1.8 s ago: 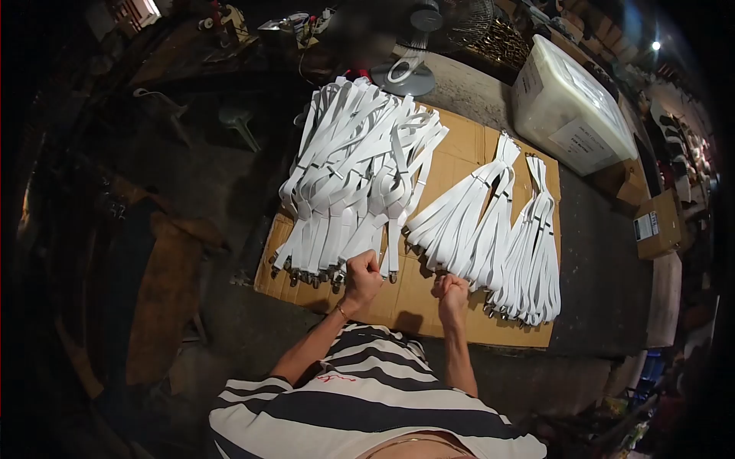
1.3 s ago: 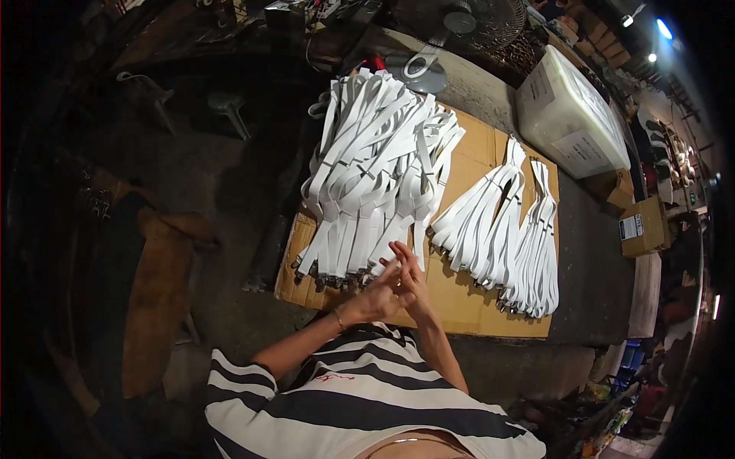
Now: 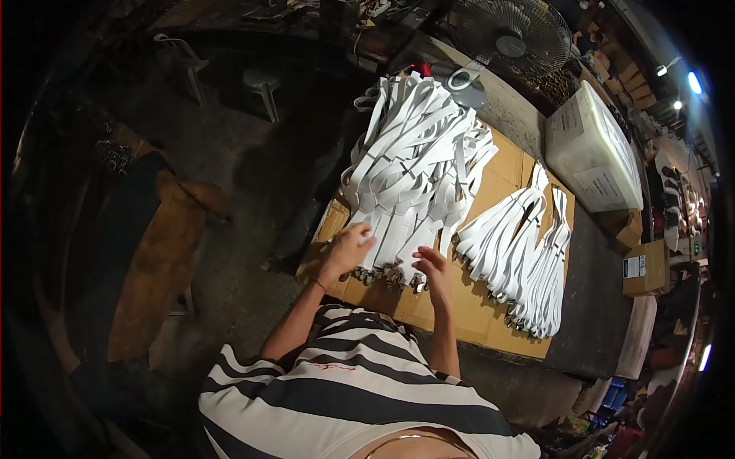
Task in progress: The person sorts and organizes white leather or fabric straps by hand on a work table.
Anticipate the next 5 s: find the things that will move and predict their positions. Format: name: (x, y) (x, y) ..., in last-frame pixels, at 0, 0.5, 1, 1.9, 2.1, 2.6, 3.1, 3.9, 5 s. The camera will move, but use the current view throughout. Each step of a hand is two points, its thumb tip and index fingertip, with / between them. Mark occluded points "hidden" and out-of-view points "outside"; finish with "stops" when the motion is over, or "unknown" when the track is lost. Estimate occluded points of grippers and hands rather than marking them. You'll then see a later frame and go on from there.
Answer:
white suspenders with metal clips: hidden (370, 187) (384, 180) (396, 306) (396, 346) (408, 394) (434, 404) (455, 431) (405, 417)
left hand: (375, 243)/(370, 228) (359, 241)/(351, 236) (389, 233)/(391, 238) (384, 183)/(388, 188) (373, 175)/(377, 187) (440, 204)/(443, 219) (438, 148)/(442, 154) (495, 246)/(495, 259) (376, 146)/(383, 155)
right hand: (423, 258)/(417, 247) (396, 252)/(388, 250) (399, 223)/(389, 230) (411, 355)/(404, 359) (409, 394)/(402, 397) (406, 448)/(397, 450) outside outside outside

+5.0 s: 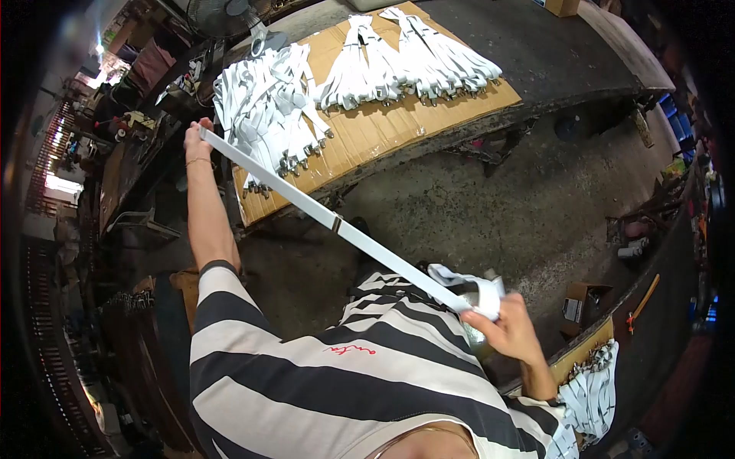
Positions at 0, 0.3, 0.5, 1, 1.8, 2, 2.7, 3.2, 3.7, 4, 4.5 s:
white suspenders with metal clips: (338, 225) (332, 254) (348, 262) (405, 268) (433, 271) (431, 262) (410, 250) (400, 264) (411, 260) (398, 253) (394, 239)
left hand: (192, 121)/(198, 120) (177, 123)/(181, 119) (182, 109)/(183, 107) (300, 167)/(308, 174) (441, 244)/(450, 260) (434, 233)/(437, 237) (373, 204)/(377, 207) (336, 209)/(338, 208) (293, 207)/(305, 206) (259, 186)/(270, 184) (271, 137)/(281, 136)
right hand: (461, 317)/(469, 322) (489, 378)/(494, 375) (500, 399)/(508, 393) (470, 315)/(467, 332) (436, 255)/(431, 275) (429, 261)/(427, 280) (428, 279)/(427, 296) (431, 296)/(437, 314) (452, 285)/(458, 281) (443, 276)/(447, 275) (437, 277)/(436, 273)

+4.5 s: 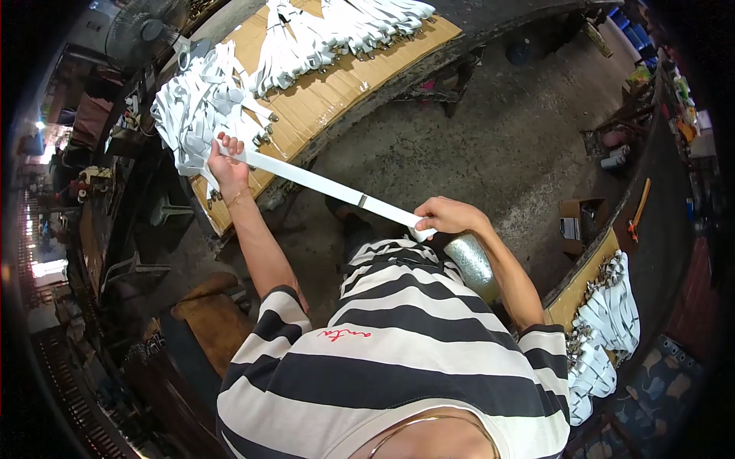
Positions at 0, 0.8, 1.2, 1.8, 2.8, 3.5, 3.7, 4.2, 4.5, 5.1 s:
white suspenders with metal clips: (363, 201) (313, 186) (295, 208) (305, 243) (382, 161) (308, 163) (276, 184) (226, 335) (261, 281) (400, 212)
left hand: (212, 140)/(221, 136) (173, 128)/(185, 122) (161, 127)/(172, 118) (145, 142)/(152, 136) (236, 71)/(245, 72) (159, 90)/(162, 93) (133, 108)/(133, 105) (96, 112)/(102, 109) (121, 116)/(124, 112) (260, 190)/(270, 188)
right hand: (419, 227)/(418, 224) (382, 224)/(399, 226) (450, 304)/(488, 306) (525, 349)/(561, 347) (426, 187)/(430, 188) (403, 213)/(415, 218) (461, 263)/(475, 265) (538, 384)/(555, 381) (522, 343)/(535, 342) (518, 240)/(522, 238)

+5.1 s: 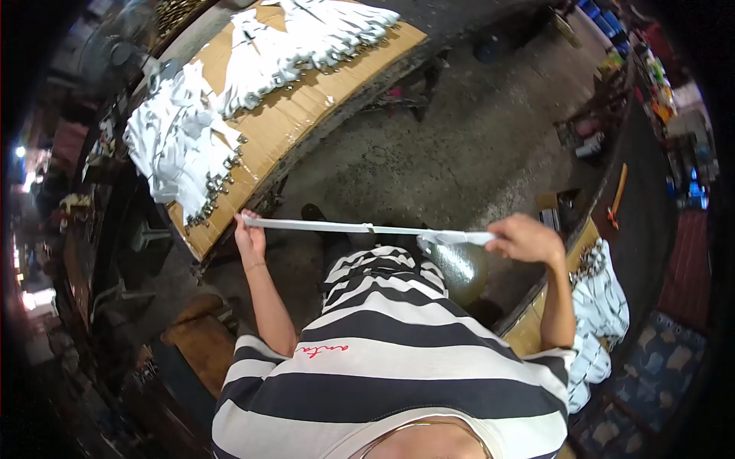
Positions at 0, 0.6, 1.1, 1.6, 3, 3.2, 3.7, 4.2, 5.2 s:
white suspenders with metal clips: (371, 228) (404, 168) (385, 8) outside outside outside (230, 17) (240, 36) (234, 33)
left hand: (234, 214)/(244, 211) (314, 196)/(308, 196) (466, 82)/(409, 14) (336, 21)/outside (234, 38)/(255, 26) (259, 50)/(272, 46) (247, 51)/(263, 52) (247, 52)/(263, 54) (242, 66)/(253, 69)
right hand: (490, 247)/(494, 244) (490, 125)/(505, 123) outside unknown

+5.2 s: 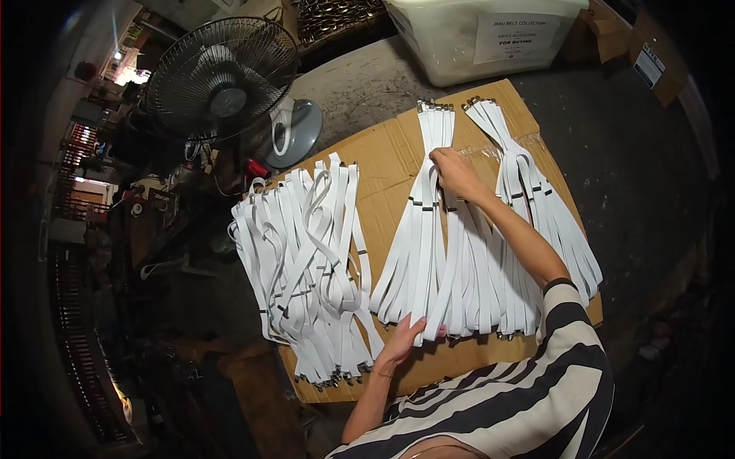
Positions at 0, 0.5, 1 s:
left hand: (426, 318)/(435, 316) (405, 324)/(400, 327) (399, 323)/(389, 315)
right hand: (443, 167)/(435, 157) (446, 169)/(437, 158) (459, 185)/(460, 173)

